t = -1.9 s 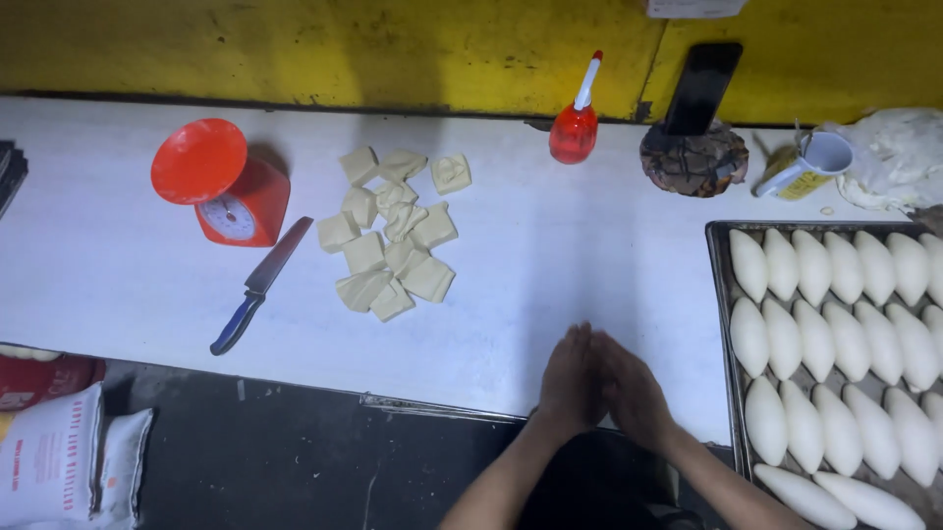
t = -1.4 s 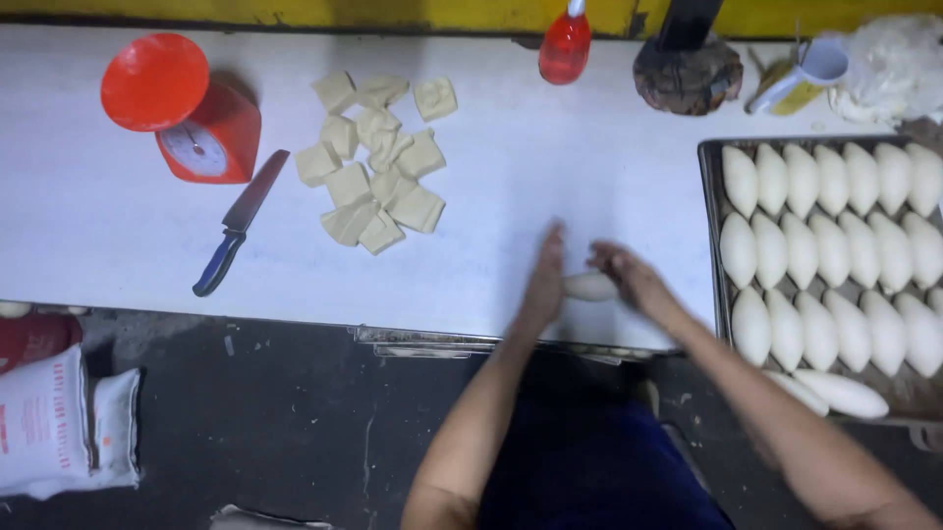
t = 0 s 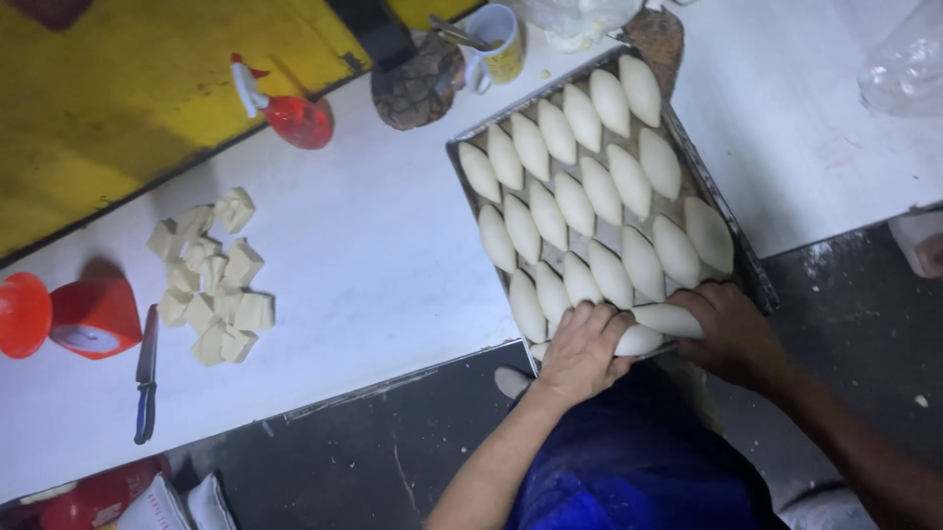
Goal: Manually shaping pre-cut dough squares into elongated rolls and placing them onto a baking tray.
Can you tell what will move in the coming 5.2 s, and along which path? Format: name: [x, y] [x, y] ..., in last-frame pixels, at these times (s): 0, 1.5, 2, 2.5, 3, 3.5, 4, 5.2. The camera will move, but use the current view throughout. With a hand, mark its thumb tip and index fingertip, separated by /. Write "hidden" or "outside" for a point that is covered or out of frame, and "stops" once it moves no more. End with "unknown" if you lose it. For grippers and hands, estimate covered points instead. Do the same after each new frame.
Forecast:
metal baking tray of rolls: [604, 213] [569, 228] [492, 262] [451, 271] stops
tapered dough roll: [667, 319] hidden hidden hidden hidden hidden hidden [534, 360]
dough square shaped into a roll: [175, 306] [175, 306] [175, 306] [175, 306] [175, 310] [275, 373] [292, 374] [262, 361]
tapered dough roll: [631, 340] [564, 343] stops
left hand: [631, 358]/[631, 316] [561, 344]/[563, 336] [456, 376]/[465, 373] [157, 336]/[160, 326] [178, 307]/[171, 316] [257, 388]/[248, 364] [288, 376]/[294, 362] [233, 369]/[255, 370]

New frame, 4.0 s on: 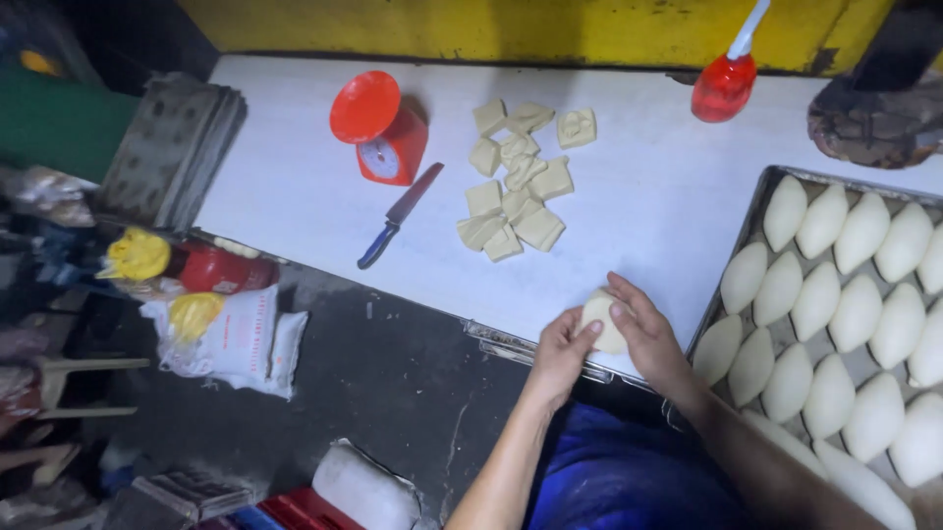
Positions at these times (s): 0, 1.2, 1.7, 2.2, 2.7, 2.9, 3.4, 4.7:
dough square shaped into a roll: [604, 321] [575, 288] [585, 282] [582, 271] [599, 278] [593, 277] hidden hidden
left hand: [603, 320]/[600, 308] [554, 278]/[560, 290] [575, 310]/[563, 264] [568, 321]/[574, 284] [591, 258]/[591, 237] [584, 253]/[588, 236] [568, 273]/[572, 258] [579, 289]/[576, 269]
right hand: [613, 302]/[614, 276] [566, 309]/[582, 300] [614, 291]/[616, 279] [574, 327]/[571, 295] [597, 271]/[610, 261] [599, 270]/[611, 244] [582, 237]/[586, 249] [594, 237]/[601, 255]

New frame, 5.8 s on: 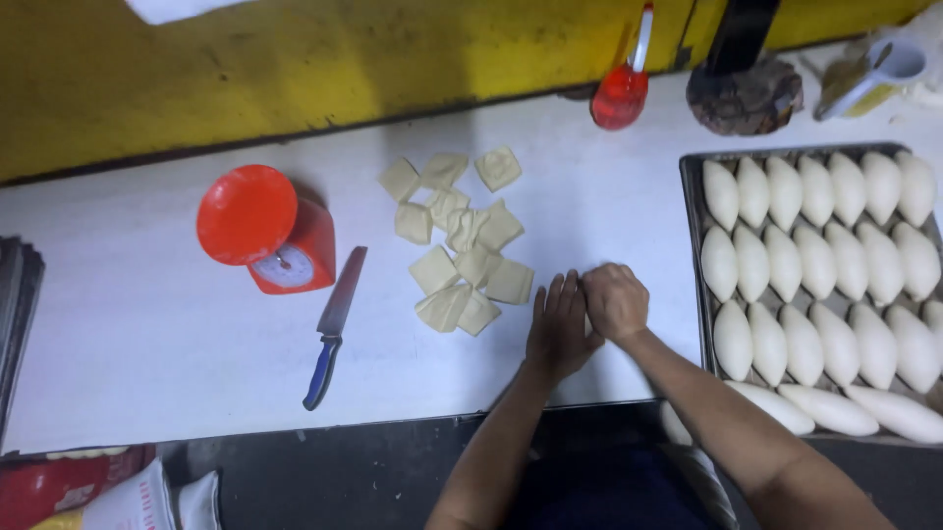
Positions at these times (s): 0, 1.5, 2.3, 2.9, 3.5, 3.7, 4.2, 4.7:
dough square shaped into a roll: hidden hidden hidden hidden [604, 322] [608, 319] [601, 321] outside
left hand: [601, 332]/[584, 287] [599, 343]/[591, 308] [636, 344]/[613, 310] [622, 320]/[612, 306] [546, 377]/[549, 369] [628, 407]/[626, 380] [589, 350]/[587, 343] [631, 325]/[601, 328]
right hand: [587, 277]/[591, 288] [592, 299]/[592, 288] [621, 337]/[605, 305] [616, 308]/[590, 295] [611, 353]/[604, 315] [610, 348]/[606, 306] [625, 346]/[619, 309] outside

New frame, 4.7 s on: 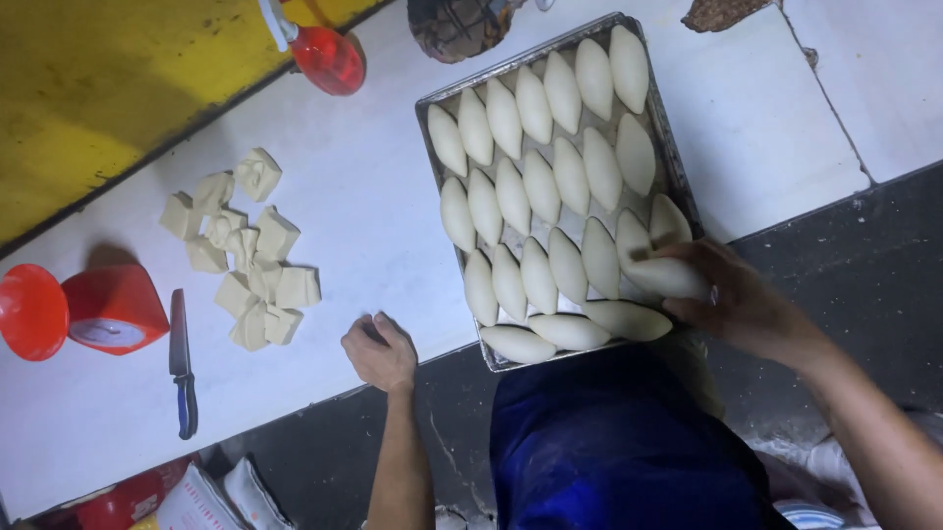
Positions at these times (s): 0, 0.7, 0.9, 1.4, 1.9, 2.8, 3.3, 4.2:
metal baking tray of rolls: [557, 194] [557, 194] [557, 194] [557, 194] [557, 194] [557, 194] [565, 205] [565, 213]
tapered dough roll: [628, 319] [628, 319] [628, 319] [628, 319] [628, 319] [661, 332] [639, 346] [639, 346]
dough square shaped into a roll: [667, 277] [664, 318] [683, 318] [729, 315] [658, 305] [690, 315] stops
left hand: [376, 316]/[368, 318] [435, 346]/[415, 329] [582, 346]/[581, 327] [648, 284]/[640, 228] [627, 261]/[625, 231] [680, 305]/[658, 264] [470, 344]/[480, 350] [476, 337]/[478, 346]
right hand: [668, 302]/[650, 258] [676, 326]/[678, 276] [692, 323]/[696, 271] [703, 337]/[699, 279] [681, 317]/[669, 269] [669, 226]/[675, 190] [719, 245]/[707, 239] [691, 270]/[694, 284]

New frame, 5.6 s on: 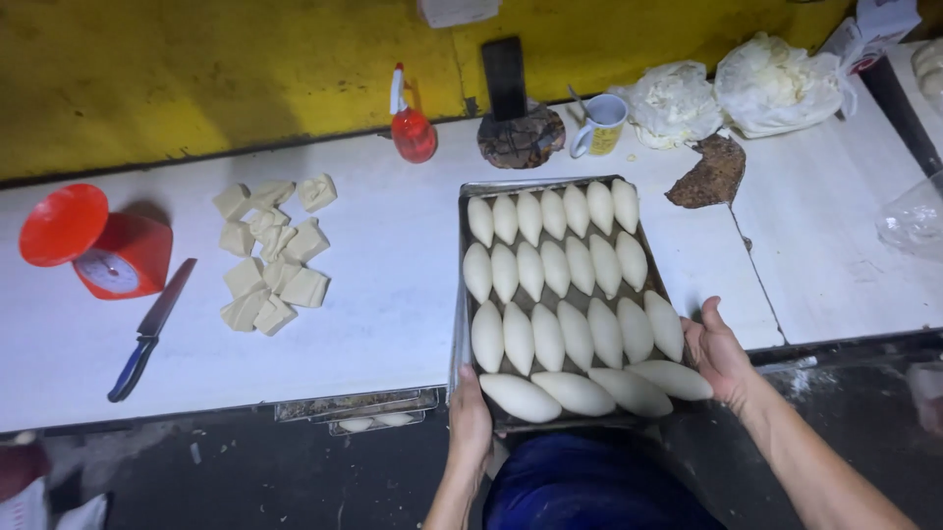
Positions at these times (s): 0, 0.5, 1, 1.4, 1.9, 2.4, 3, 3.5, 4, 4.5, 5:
metal baking tray of rolls: [572, 302] [787, 313] [776, 300] [785, 303] [721, 351] [721, 351] hidden hidden hidden hidden hidden
pale dough square: [245, 277] [245, 277] [245, 277] [245, 277] [245, 277] [245, 277] [245, 277] [245, 277] [196, 279] [329, 341] [345, 329]
left hand: [461, 366]/[499, 367] [660, 375]/[679, 378] [605, 366]/[607, 363] [429, 435]/[435, 430] [439, 361]/[435, 355] [464, 359]/[454, 363] [284, 370]/[269, 362] [233, 297]/[231, 292] [188, 280]/[166, 284] [274, 349]/[265, 325] [303, 321]/[337, 316]

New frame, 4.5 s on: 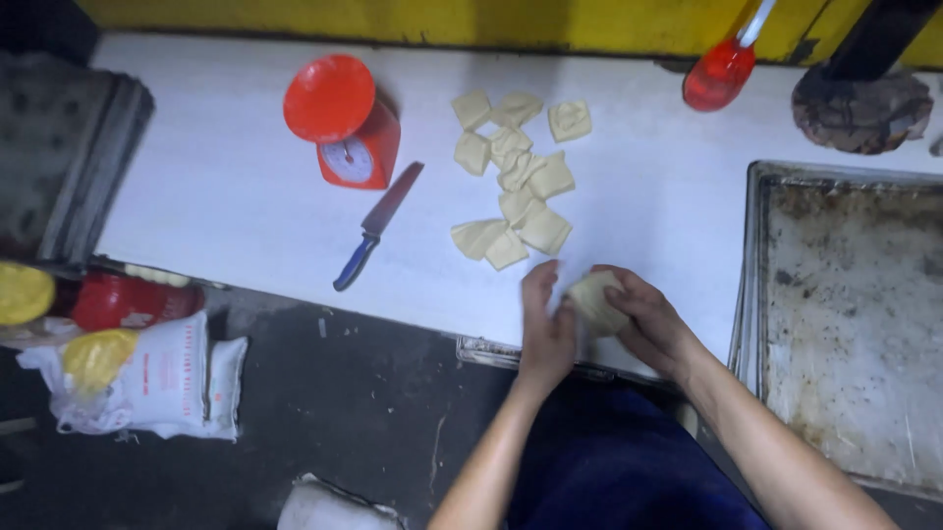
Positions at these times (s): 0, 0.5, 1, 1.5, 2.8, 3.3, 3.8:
pale dough square: [597, 300] [615, 291] [620, 294] [630, 250] [627, 253] [624, 259] [620, 266]
left hand: [570, 302]/[560, 270] [566, 267]/[603, 272] [599, 255]/[617, 286] [596, 296]/[574, 262] [615, 237]/[609, 216] [619, 259]/[606, 240] [614, 269]/[613, 250]
right hand: [604, 285]/[596, 264] [618, 297]/[623, 272] [639, 264]/[614, 290] [680, 286]/[680, 273] [628, 243]/[633, 223] [609, 217]/[618, 227] [612, 202]/[611, 244]

